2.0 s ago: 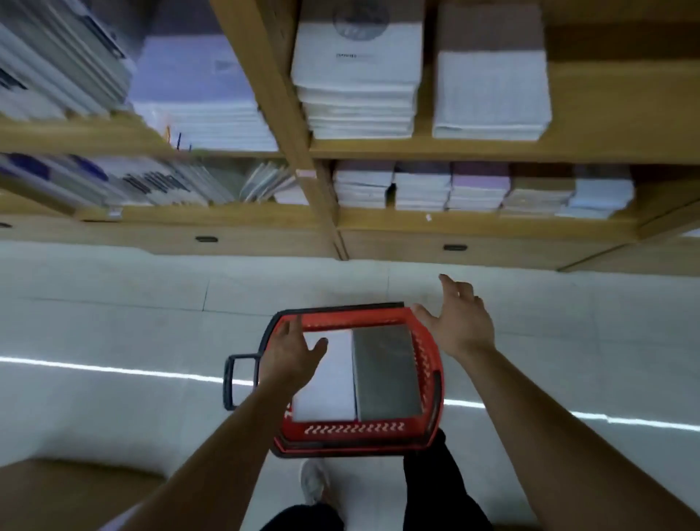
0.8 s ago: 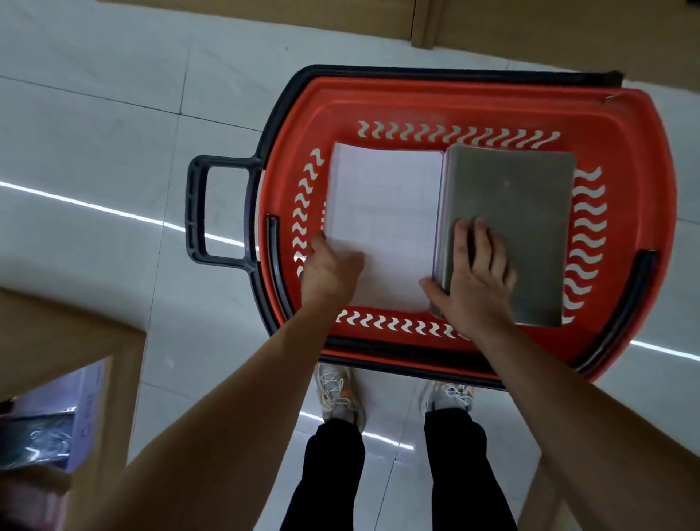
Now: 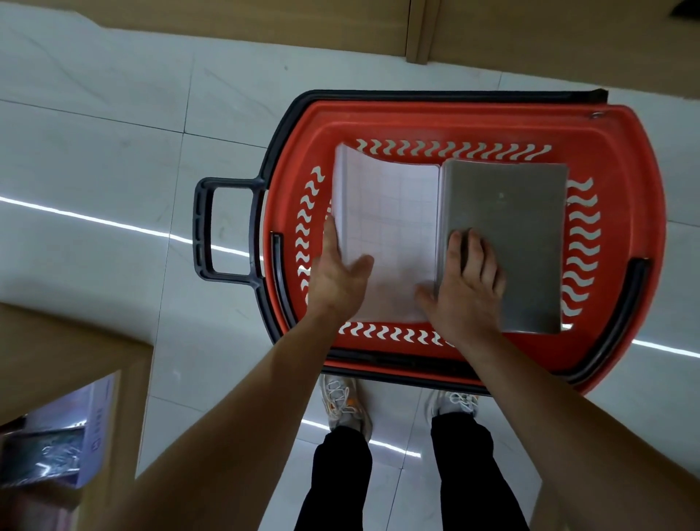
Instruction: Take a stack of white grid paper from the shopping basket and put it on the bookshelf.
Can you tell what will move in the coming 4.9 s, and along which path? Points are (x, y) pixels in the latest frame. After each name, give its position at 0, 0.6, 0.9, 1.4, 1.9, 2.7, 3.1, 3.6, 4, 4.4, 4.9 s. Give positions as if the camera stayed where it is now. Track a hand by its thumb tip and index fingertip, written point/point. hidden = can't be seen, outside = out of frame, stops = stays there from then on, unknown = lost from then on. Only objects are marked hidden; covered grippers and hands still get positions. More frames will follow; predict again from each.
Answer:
stack of white grid paper notebooks: (387, 235) (347, 231) (346, 234) (346, 232) (352, 237) (250, 253) (255, 252) (264, 267) hidden hidden hidden
left hand: (369, 254)/(329, 214) (337, 262)/(298, 208) (334, 264)/(295, 211) (330, 263)/(296, 212) (330, 261)/(300, 211) (223, 287)/(188, 245) (230, 288)/(198, 246) (237, 289)/(187, 241) unknown
right hand: (415, 287)/(457, 237) (355, 267)/(378, 244) (350, 265)/(382, 233) (342, 251)/(391, 223) (348, 255)/(396, 224) (256, 277)/(334, 211) (271, 259)/(351, 209) (291, 263)/(349, 204) unknown

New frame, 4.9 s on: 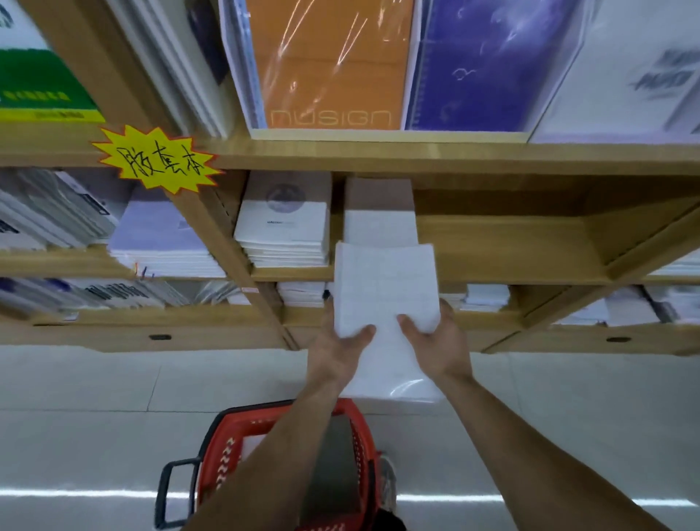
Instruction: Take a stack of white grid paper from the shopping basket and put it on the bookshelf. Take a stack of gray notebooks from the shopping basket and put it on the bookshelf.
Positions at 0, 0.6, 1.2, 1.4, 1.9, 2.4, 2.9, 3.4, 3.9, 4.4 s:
stack of white grid paper notebooks: (387, 320) (387, 226) (387, 222) (386, 221) (384, 216) (380, 218) (380, 216) (386, 228) stops
left hand: (375, 326)/(350, 300) (382, 228)/(347, 213) (378, 229)/(349, 223) (376, 244)/(354, 248) (367, 229)/(350, 232) (369, 238)/(346, 240) (370, 238)/(339, 218) (330, 287)/(310, 264) (219, 437)/(203, 394) (199, 529)/(187, 497)
right hand: (399, 312)/(426, 299) (401, 213)/(418, 210) (408, 225)/(418, 221) (412, 239)/(420, 234) (407, 224)/(417, 221) (403, 232)/(414, 230) (397, 232)/(424, 209) (405, 285)/(421, 252) (291, 420)/(315, 367) (252, 512)/(276, 461)

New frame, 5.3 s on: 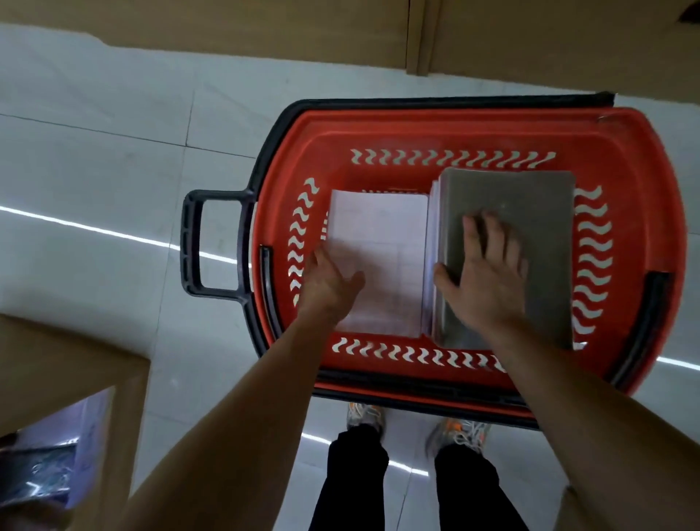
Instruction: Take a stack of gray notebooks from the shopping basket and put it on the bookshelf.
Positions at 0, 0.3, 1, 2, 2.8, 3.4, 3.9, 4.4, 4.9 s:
stack of white line-patterned notebooks: (377, 263) (377, 263) (380, 258) (296, 161) hidden hidden hidden hidden hidden
left hand: (366, 273)/(322, 242) (366, 268)/(323, 249) (360, 265)/(330, 235) (251, 183)/(167, 126) unknown
right hand: (434, 264)/(471, 214) (438, 263)/(475, 217) (437, 265)/(472, 219) (360, 161)/(432, 140) unknown

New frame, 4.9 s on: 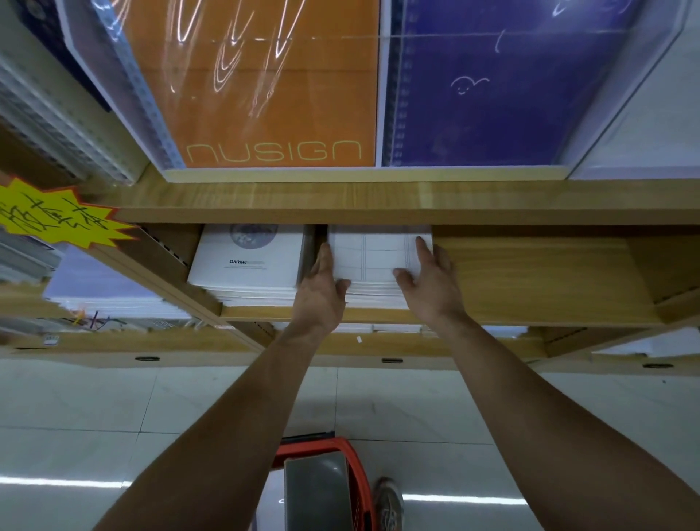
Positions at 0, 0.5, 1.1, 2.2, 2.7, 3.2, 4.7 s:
left hand: (345, 278)/(324, 240) (357, 289)/(324, 243) (359, 315)/(321, 279) (357, 304)/(325, 285) (348, 289)/(333, 285) (350, 294)/(329, 277) outside/(244, 517)
right hand: (395, 267)/(421, 235) (389, 293)/(421, 245) (397, 312)/(442, 267) (403, 309)/(413, 313) (416, 294)/(420, 312) (409, 291)/(415, 284) outside/(330, 500)

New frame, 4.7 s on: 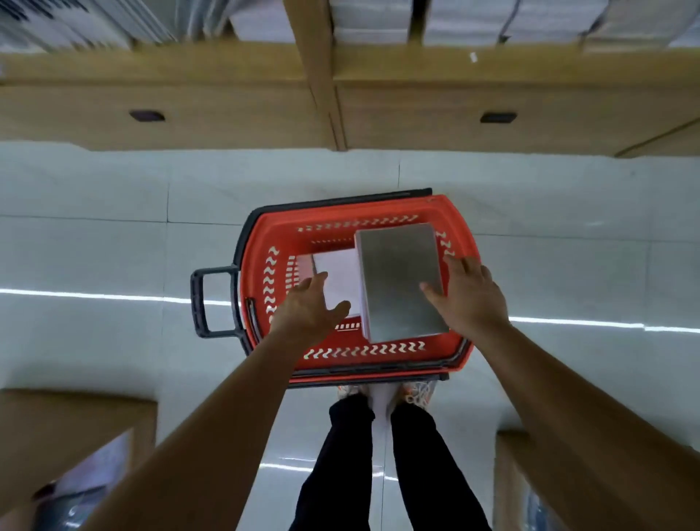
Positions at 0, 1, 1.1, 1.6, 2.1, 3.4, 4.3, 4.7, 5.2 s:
stack of gray notebooks: (401, 282) (394, 280) (390, 282) (391, 287) (367, 294) (368, 292) (357, 293) (408, 155) hidden
left hand: (350, 301)/(324, 270) (378, 298)/(361, 277) (373, 299)/(356, 278) (382, 289)/(350, 269) (356, 299)/(336, 291) (351, 299)/(331, 289) (330, 291)/(289, 267) (261, 91)/(162, 71) unknown
right hand: (419, 281)/(447, 250) (404, 292)/(426, 261) (400, 295)/(420, 263) (397, 300)/(421, 266) (381, 301)/(411, 273) (369, 293)/(400, 281) (376, 285)/(417, 250) unknown

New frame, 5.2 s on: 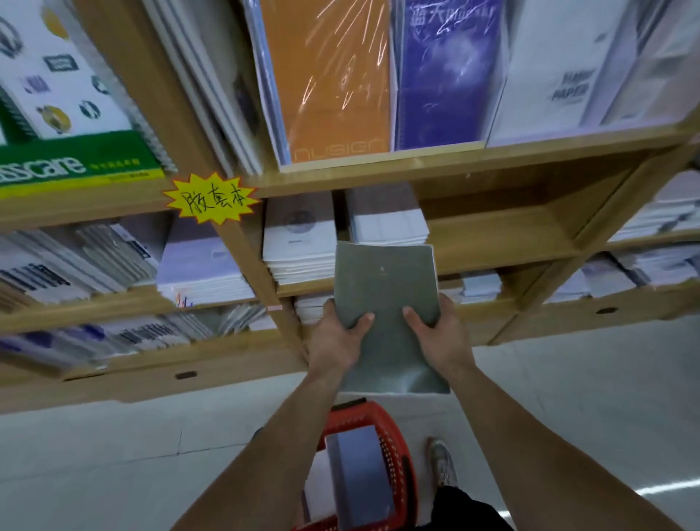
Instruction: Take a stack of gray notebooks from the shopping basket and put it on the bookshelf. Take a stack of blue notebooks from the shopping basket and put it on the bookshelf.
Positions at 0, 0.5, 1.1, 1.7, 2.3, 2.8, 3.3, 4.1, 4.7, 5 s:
stack of gray notebooks: (388, 317) (506, 254) (488, 223) (484, 224) (476, 212) (477, 208) (480, 208) (447, 246) hidden hidden
left hand: (372, 311)/(344, 301) (476, 274)/(450, 270) (465, 239)/(441, 237) (459, 257)/(440, 254) (447, 252)/(435, 241) (446, 248)/(434, 239) (448, 251)/(433, 245) (323, 389)/(302, 370) (307, 483)/(289, 460) (322, 499)/(304, 479)
right hand: (406, 305)/(425, 292) (503, 266)/(513, 260) (485, 231)/(495, 229) (483, 244)/(495, 236) (478, 239)/(488, 229) (478, 234)/(490, 219) (479, 241)/(490, 223) (371, 370)/(390, 342) (353, 471)/(367, 440) (362, 483)/(375, 457)

